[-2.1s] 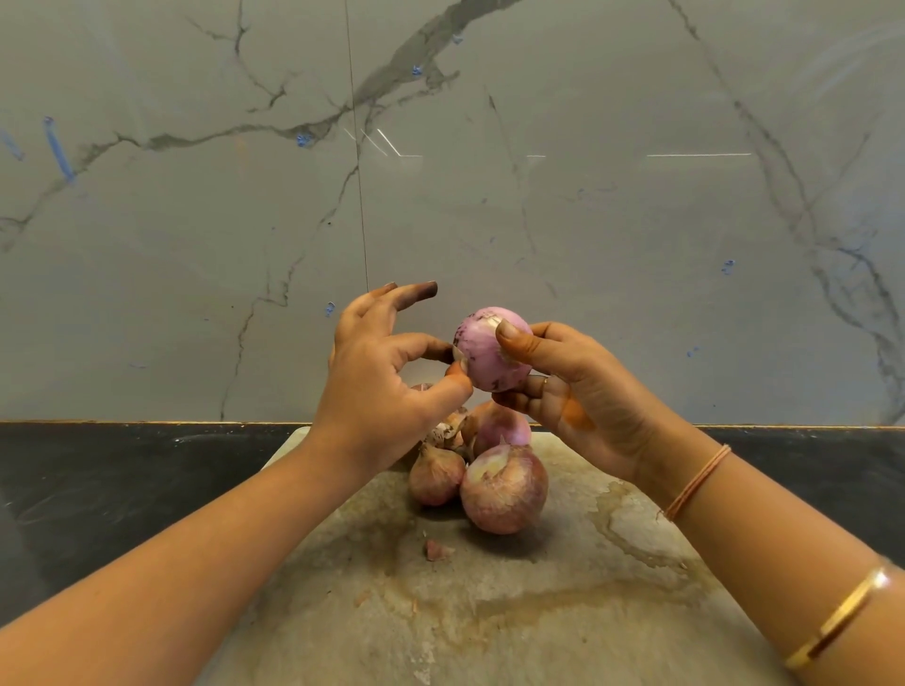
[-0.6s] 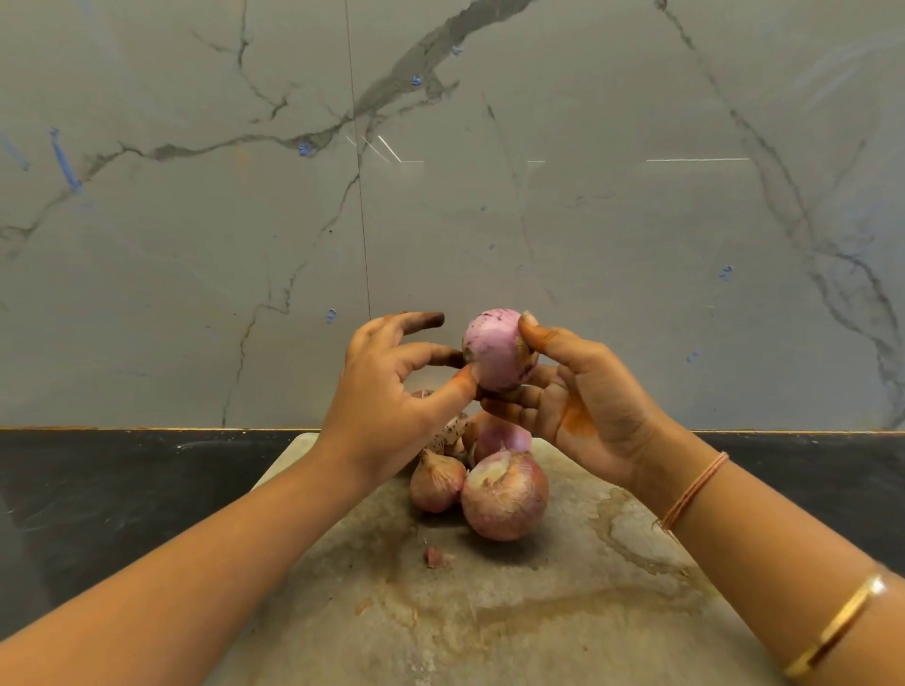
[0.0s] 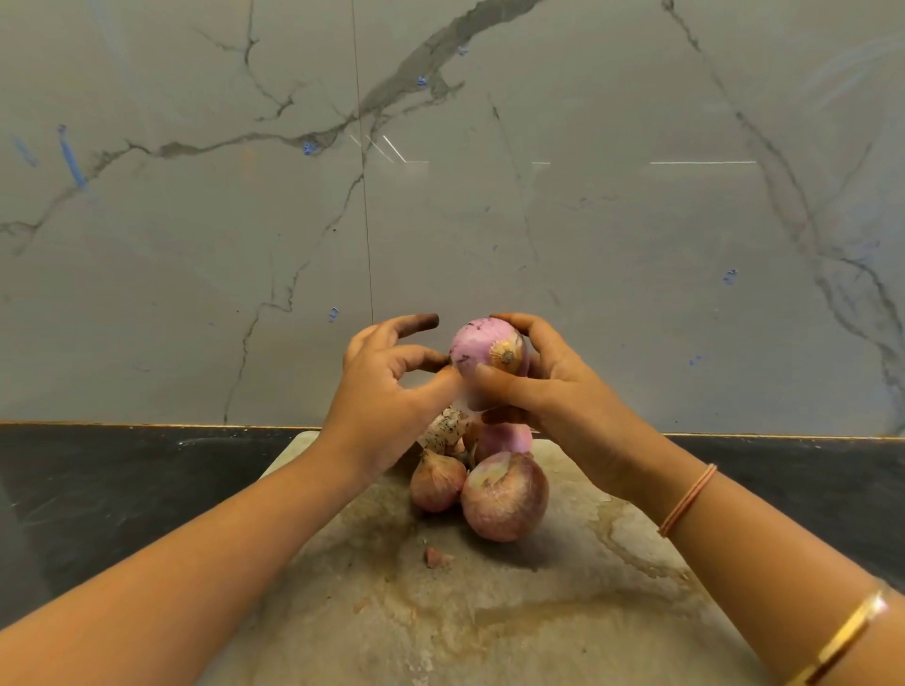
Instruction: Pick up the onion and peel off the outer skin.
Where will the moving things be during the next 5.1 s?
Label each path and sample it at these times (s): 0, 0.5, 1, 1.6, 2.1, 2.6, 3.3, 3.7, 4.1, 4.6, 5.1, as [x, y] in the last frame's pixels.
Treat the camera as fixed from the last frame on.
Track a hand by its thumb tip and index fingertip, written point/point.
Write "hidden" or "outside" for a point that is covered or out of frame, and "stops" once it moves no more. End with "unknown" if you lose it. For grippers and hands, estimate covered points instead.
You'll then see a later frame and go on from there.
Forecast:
pink onion with dark spots: [489, 355] [489, 358] [485, 355] [503, 355] [503, 360] [512, 351] [498, 368] [499, 362] [502, 351] [497, 353] [485, 361]
left hand: [459, 367]/[473, 368] [444, 347]/[444, 355] [439, 355]/[442, 359] [486, 376]/[483, 316] [484, 373]/[482, 339] [472, 375]/[468, 365] [440, 366]/[448, 317] [474, 364]/[472, 339] [469, 358]/[466, 339] [465, 349]/[460, 338] [460, 348]/[452, 350]
right hand: [468, 365]/[476, 317] [469, 370]/[488, 315] [469, 368]/[488, 315] [503, 325]/[474, 332] [505, 322]/[476, 345] [518, 319]/[493, 344] [492, 351]/[498, 321] [461, 374]/[490, 309] [462, 374]/[497, 284] [463, 369]/[476, 297] [452, 391]/[464, 310]

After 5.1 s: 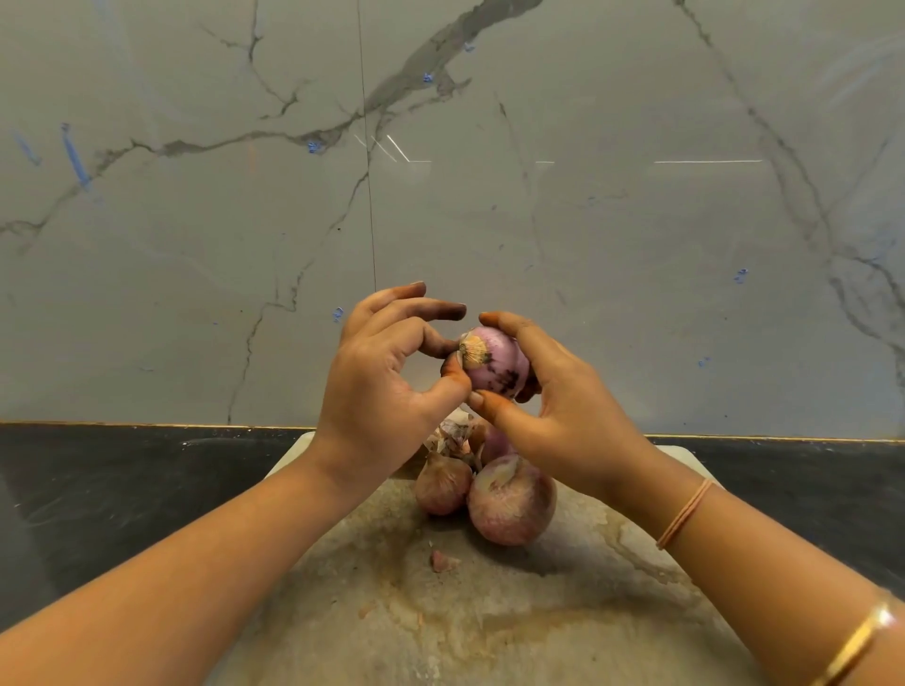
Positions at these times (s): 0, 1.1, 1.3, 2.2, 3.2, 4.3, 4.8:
left hand: [466, 349]/[459, 351] [467, 352]/[463, 353] [465, 344]/[465, 340] [461, 357]/[457, 360] [414, 335]/[432, 330] [461, 345]/[456, 335] [477, 351]/[470, 341]
right hand: [459, 392]/[471, 310] [457, 388]/[467, 312] [465, 387]/[471, 315] [465, 395]/[467, 323] [482, 404]/[487, 333] [482, 384]/[483, 315] [485, 385]/[482, 317]

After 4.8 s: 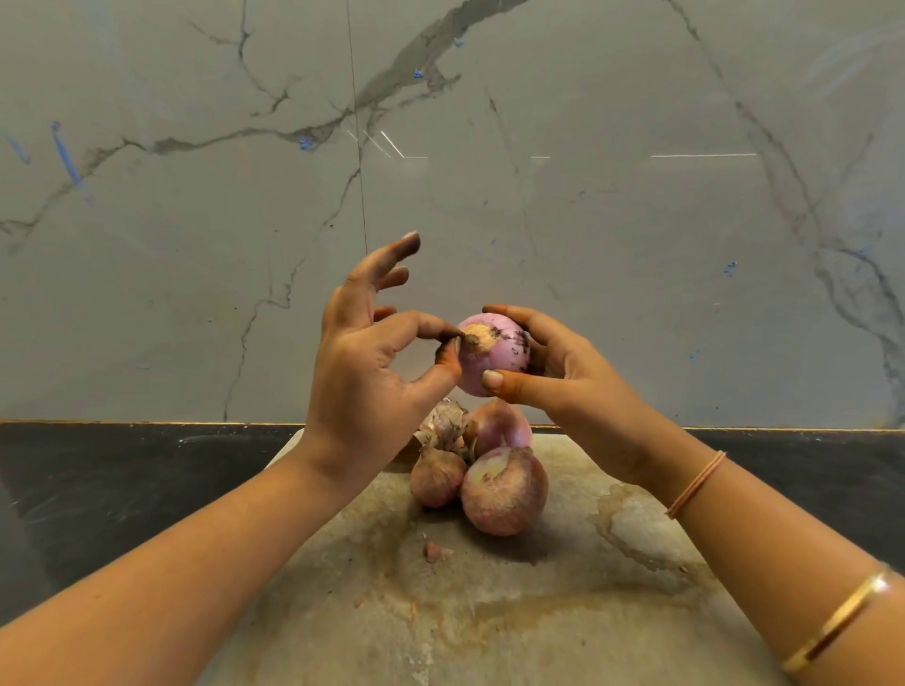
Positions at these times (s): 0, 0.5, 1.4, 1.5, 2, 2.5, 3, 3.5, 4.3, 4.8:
left hand: [468, 345]/[462, 335] [465, 344]/[464, 325] [433, 331]/[432, 329] [430, 329]/[427, 326] [381, 321]/[378, 320] [458, 337]/[463, 310] [467, 347]/[471, 325] [464, 343]/[452, 340] [441, 326]/[441, 321] [462, 329]/[459, 311]
right hand: [478, 379]/[474, 311] [480, 378]/[476, 314] [475, 381]/[476, 309] [473, 388]/[471, 315] [491, 383]/[471, 319] [513, 351]/[476, 323] [495, 370]/[471, 329] [488, 368]/[466, 328] [490, 374]/[480, 321] [486, 385]/[486, 312]

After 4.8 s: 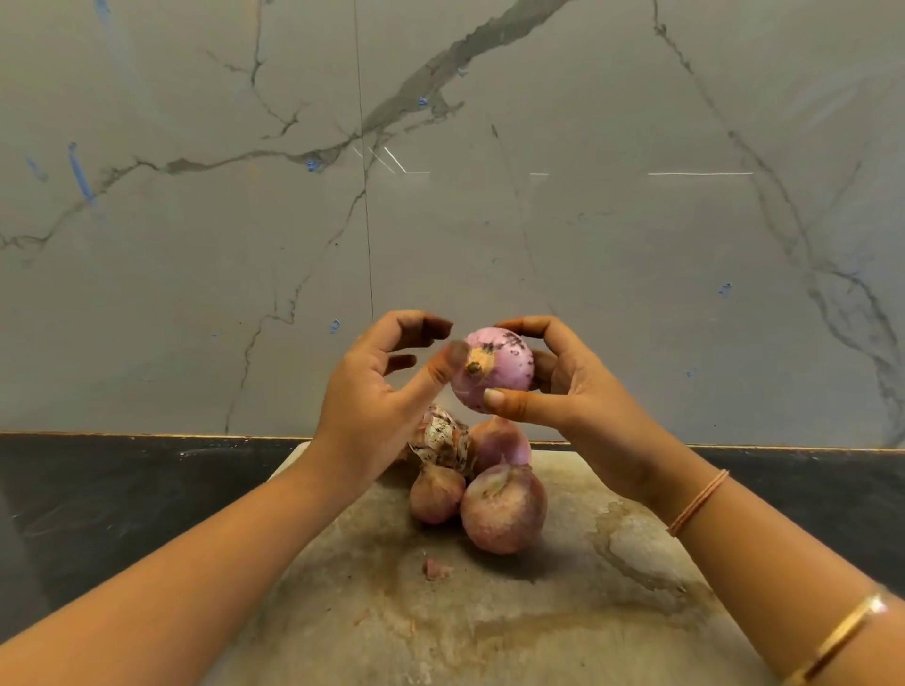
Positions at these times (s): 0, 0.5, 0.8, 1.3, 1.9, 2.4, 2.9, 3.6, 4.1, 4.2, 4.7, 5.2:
pink onion with dark spots: [492, 368] [484, 375] [482, 376] [493, 365] [478, 372] [490, 369] [486, 370] [487, 373] [490, 391] [489, 392] [493, 394] [484, 393]
left hand: [463, 348]/[460, 330] [432, 343]/[445, 345] [422, 340]/[434, 345] [390, 349]/[390, 350] [451, 356]/[455, 365] [476, 378]/[469, 363] [439, 370]/[452, 357] [429, 363]/[446, 343] [461, 370]/[466, 346] [475, 385]/[481, 356] [480, 391]/[483, 370] [461, 370]/[470, 358]
right hand: [486, 403]/[487, 330] [484, 412]/[481, 337] [479, 412]/[479, 340] [497, 404]/[489, 328] [478, 397]/[477, 332] [463, 398]/[482, 323] [461, 405]/[478, 329] [476, 381]/[495, 337] [473, 405]/[475, 345] [468, 404]/[476, 348] [464, 406]/[476, 356] [453, 408]/[469, 354]

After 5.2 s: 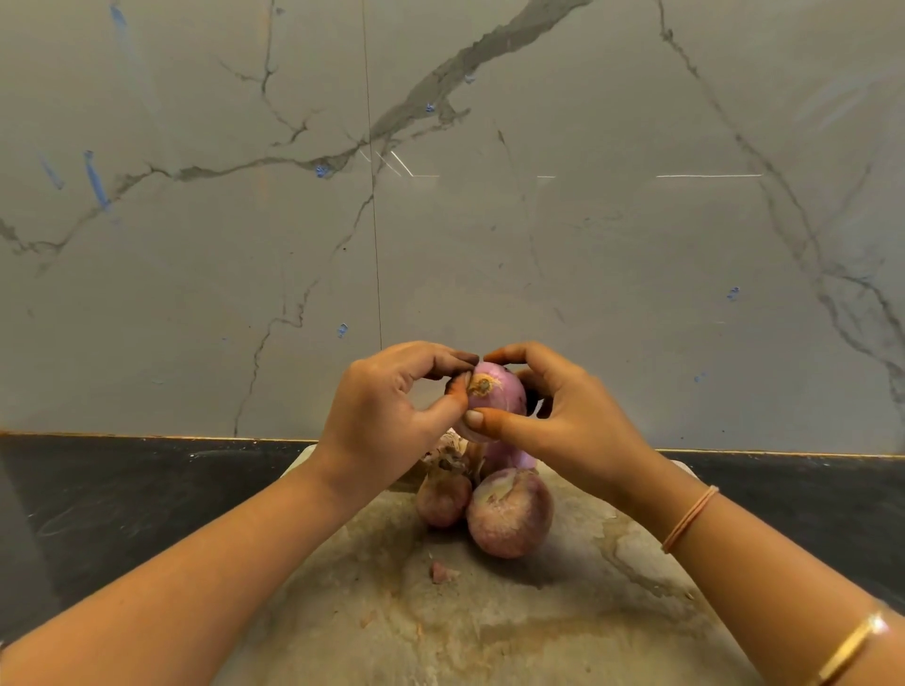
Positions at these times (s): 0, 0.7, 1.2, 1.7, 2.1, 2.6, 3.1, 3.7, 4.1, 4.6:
pink onion with dark spots: [491, 397] [495, 391] [493, 383] [485, 391] [476, 401] [496, 386] [495, 390] [491, 394] [494, 379] [499, 373]
left hand: [468, 374]/[476, 362] [477, 381]/[477, 368] [449, 359]/[467, 346] [430, 349]/[442, 341] [392, 347]/[403, 344] [487, 382]/[480, 367] [475, 389]/[481, 361] [456, 387]/[472, 365] [413, 355]/[430, 325] [410, 359]/[432, 346]
right hand: [460, 412]/[475, 358] [464, 407]/[479, 348] [471, 395]/[488, 342] [472, 399]/[485, 349] [472, 421]/[475, 357] [480, 409]/[483, 344] [468, 411]/[487, 353] [460, 420]/[481, 361] [479, 403]/[496, 344] [488, 392]/[491, 345]

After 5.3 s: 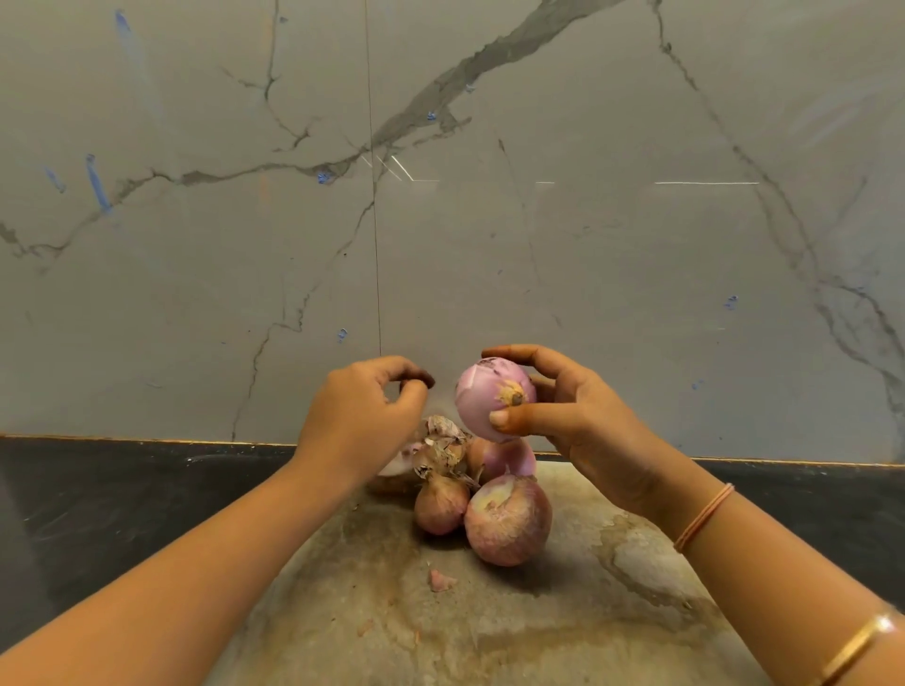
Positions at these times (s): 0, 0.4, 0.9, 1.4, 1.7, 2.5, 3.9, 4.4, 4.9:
pink onion with dark spots: [495, 397] [493, 405] [488, 407] [480, 398] [497, 375] [503, 399] stops
left hand: [422, 373]/[444, 378] [468, 394]/[468, 385] [450, 383]/[453, 397] [418, 365]/[425, 384] [404, 371]/[412, 388] [469, 391]/[476, 357] [467, 393]/[464, 386] [469, 389]/[469, 383] [477, 389]/[477, 377]
right hand: [490, 427]/[478, 359] [478, 439]/[470, 365] [472, 437]/[468, 366] [468, 430]/[471, 354] [501, 399]/[494, 331] [476, 416]/[492, 358] [476, 414]/[477, 372] [474, 419]/[477, 373] [475, 411]/[484, 364]

